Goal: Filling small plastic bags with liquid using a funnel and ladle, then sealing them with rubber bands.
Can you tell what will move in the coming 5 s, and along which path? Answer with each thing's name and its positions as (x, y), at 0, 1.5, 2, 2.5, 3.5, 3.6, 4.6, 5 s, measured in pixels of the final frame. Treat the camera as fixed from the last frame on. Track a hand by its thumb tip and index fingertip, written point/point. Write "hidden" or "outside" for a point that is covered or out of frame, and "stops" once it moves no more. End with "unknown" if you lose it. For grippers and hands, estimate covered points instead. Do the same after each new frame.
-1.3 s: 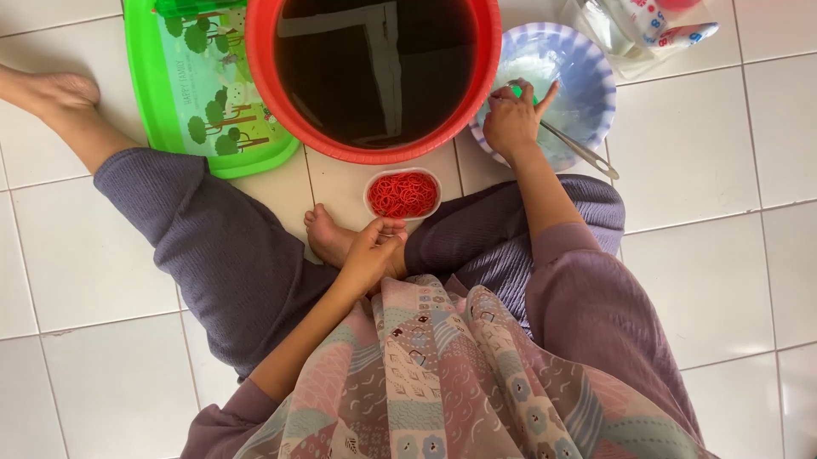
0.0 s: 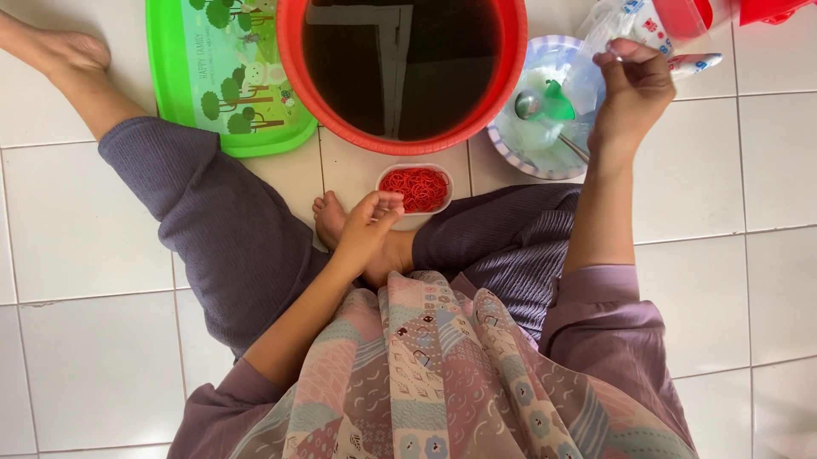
green plastic funnel: (557, 103) (561, 102) (439, 92) (416, 102) (412, 106) (410, 109) (400, 123) (382, 127)
small narrow plastic bag: (585, 79) (373, 145) (387, 148) (391, 157) (377, 199) (378, 198) (380, 189) (359, 169)
left hand: (402, 210)/(403, 199) (392, 150)/(364, 152) (398, 156)/(375, 151) (401, 164)/(381, 156) (399, 164)/(383, 157) (400, 164)/(383, 160) (404, 162)/(387, 150) (390, 154)/(383, 143)
right hand: (606, 58)/(617, 47) (591, 107)/(587, 105) (475, 102)/(480, 103) (450, 116)/(451, 118) (436, 138)/(435, 140) (432, 141)/(431, 143) (420, 156)/(420, 155) (386, 167)/(388, 169)

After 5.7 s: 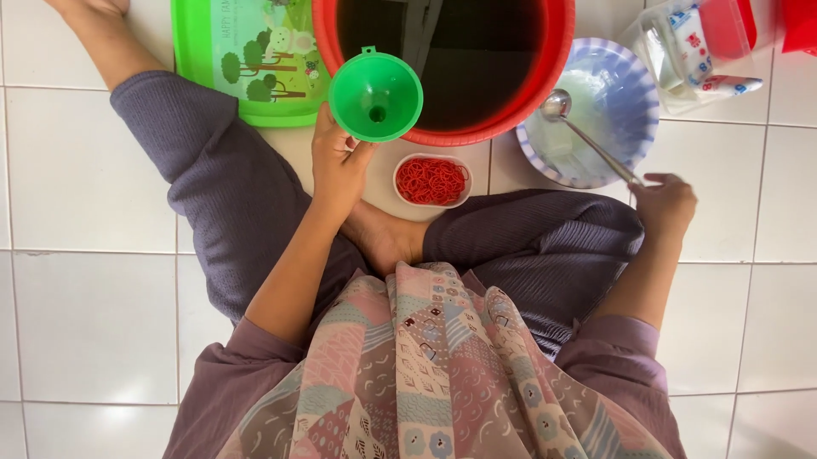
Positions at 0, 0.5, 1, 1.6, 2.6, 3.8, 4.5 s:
green plastic funnel: (375, 98) (366, 93) (376, 100) (372, 98) (399, 64) (386, 84) (404, 81)
metal ladle: (595, 145) (613, 105) (509, 102) (492, 93) (454, 111) (487, 123) (540, 58)
left hand: (381, 132)/(378, 132) (381, 120)/(375, 123) (386, 131)/(383, 129) (383, 127)/(378, 124) (403, 104)/(397, 103) (390, 115)/(383, 116) (403, 117)/(400, 108)
right hand: (630, 184)/(644, 178) (656, 126)/(629, 120) (560, 127)/(534, 128) (588, 91)/(547, 100) (554, 206)/(511, 180) (560, 123)/(526, 128) (686, 79)/(614, 72)

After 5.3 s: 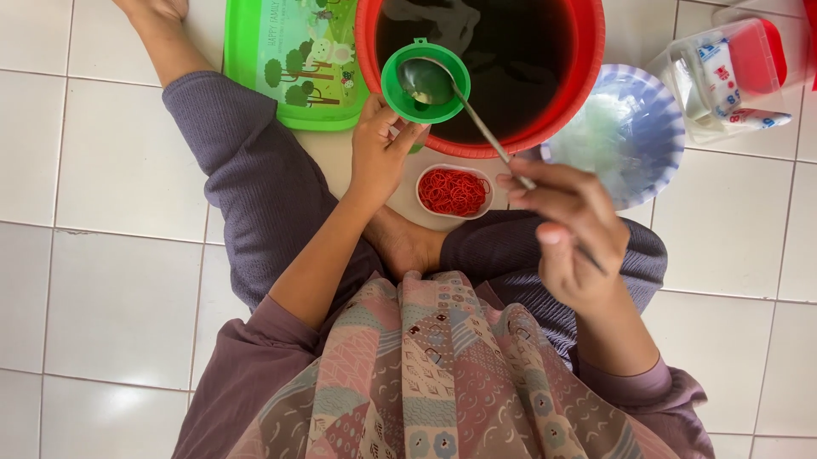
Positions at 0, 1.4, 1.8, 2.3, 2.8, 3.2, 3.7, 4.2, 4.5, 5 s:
green plastic funnel: (425, 85) (418, 97) (428, 105) (441, 110) (437, 104) (424, 96) (413, 105) (411, 106) (415, 106) (429, 98)
metal ladle: (490, 138) (514, 147) (542, 114) (554, 111) (498, 146) (452, 175) (518, 118) (511, 142) (532, 116) (561, 104)
left hand: (425, 120)/(422, 112) (418, 126)/(416, 127) (425, 132)/(423, 131) (436, 139)/(438, 132) (431, 128)/(434, 123) (425, 123)/(430, 122) (413, 131)/(413, 133) (413, 134)/(413, 134) (419, 130)/(417, 133) (428, 128)/(427, 121)
right hand: (553, 231)/(520, 200) (578, 150)/(547, 153) (629, 124)/(585, 121) (670, 150)/(615, 130) (573, 220)/(535, 197) (468, 293)/(447, 255) (532, 169)/(516, 157) (572, 146)/(542, 147) (610, 124)/(571, 123) (678, 129)/(623, 117)

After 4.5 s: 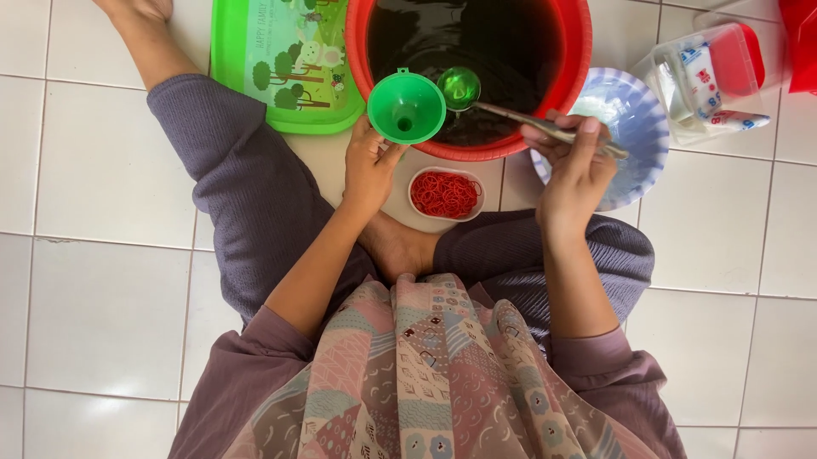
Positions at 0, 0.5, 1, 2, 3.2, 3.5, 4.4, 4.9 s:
green plastic funnel: (406, 108) (420, 101) (420, 97) (411, 96) (420, 79) (418, 72) (422, 108) (438, 101)
metal ladle: (522, 117) (552, 108) (502, 149) (510, 138) (535, 117) (511, 127) (606, 166) (634, 185)
small narrow plastic bag: hidden hidden (407, 154) (400, 153) (402, 141) (401, 137) (415, 156) (415, 160)
left hand: (410, 132)/(408, 135) (419, 130)/(418, 123) (418, 128)/(418, 119) (408, 127)/(407, 123) (414, 109)/(416, 98) (413, 106)/(411, 94) (414, 130)/(412, 128) (421, 131)/(426, 125)
right hand: (598, 125)/(559, 124) (665, 129)/(611, 118) (570, 193)/(534, 178) (535, 162)/(517, 157) (625, 180)/(582, 143) (556, 239)/(514, 196) (660, 194)/(638, 197) (419, 143)/(468, 41)

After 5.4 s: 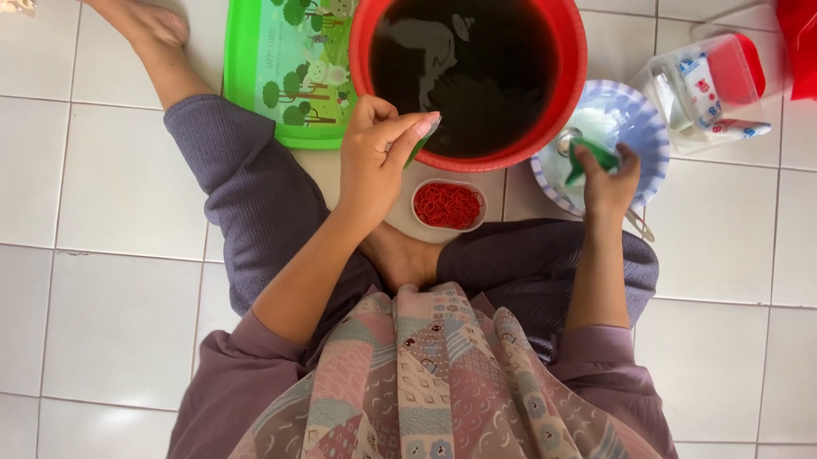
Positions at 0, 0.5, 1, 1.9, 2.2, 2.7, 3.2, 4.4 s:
green plastic funnel: (590, 158) hidden hidden (571, 166) stops
small narrow plastic bag: (419, 143) (445, 132) (443, 129) (445, 155) (446, 174) (441, 163) (448, 163) (415, 238)
left hand: (419, 122)/(432, 106) (461, 97)/(476, 89) (451, 79)/(447, 45) (457, 71)/(468, 88) (444, 90)/(455, 109) (434, 92)/(447, 106) (424, 86)/(438, 96) (456, 185)/(458, 195)
right hand: (579, 147)/(618, 144) (469, 104)/(485, 87) (455, 85)/(467, 81) (452, 174)/(430, 186) (455, 184)/(435, 182) (426, 208)/(455, 187) (472, 189)/(440, 198) (453, 190)/(457, 186)

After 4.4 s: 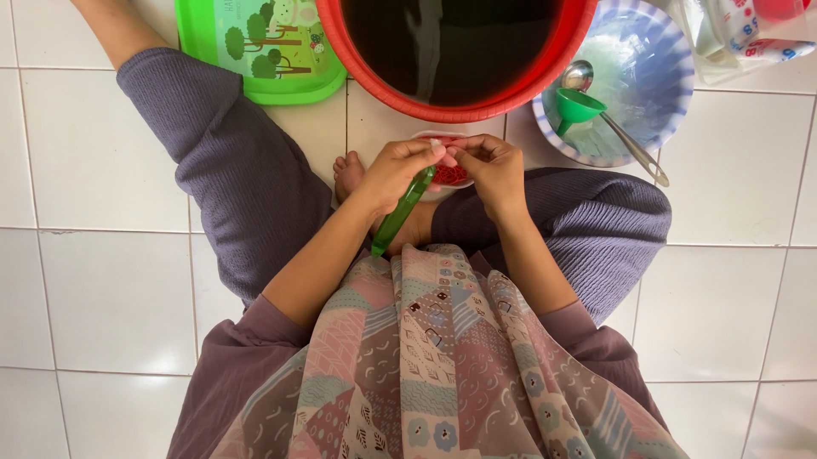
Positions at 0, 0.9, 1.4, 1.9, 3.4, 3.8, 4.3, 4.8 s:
small narrow plastic bag: (405, 207) (391, 104) outside (620, 33) (484, 204) (422, 178) (481, 14) (441, 190)
red rubber band: (449, 156) (417, 36) (500, 41) (476, 72) hidden (527, 90) (476, 111) (425, 152)
left hand: (447, 146)/(451, 156) (402, 2)/(401, 18) outside/(496, 38) (520, 33)/(505, 78) (539, 65)/(491, 107) (549, 74)/(517, 126) (454, 75)/(462, 118) (412, 119)/(419, 145)
right hand: (446, 150)/(450, 146) (469, 39)/(444, 50) (520, 58)/(513, 108) (451, 93)/(472, 114) (528, 71)/(517, 54) (530, 83)/(545, 112) (501, 141)/(490, 136) (479, 117)/(470, 155)

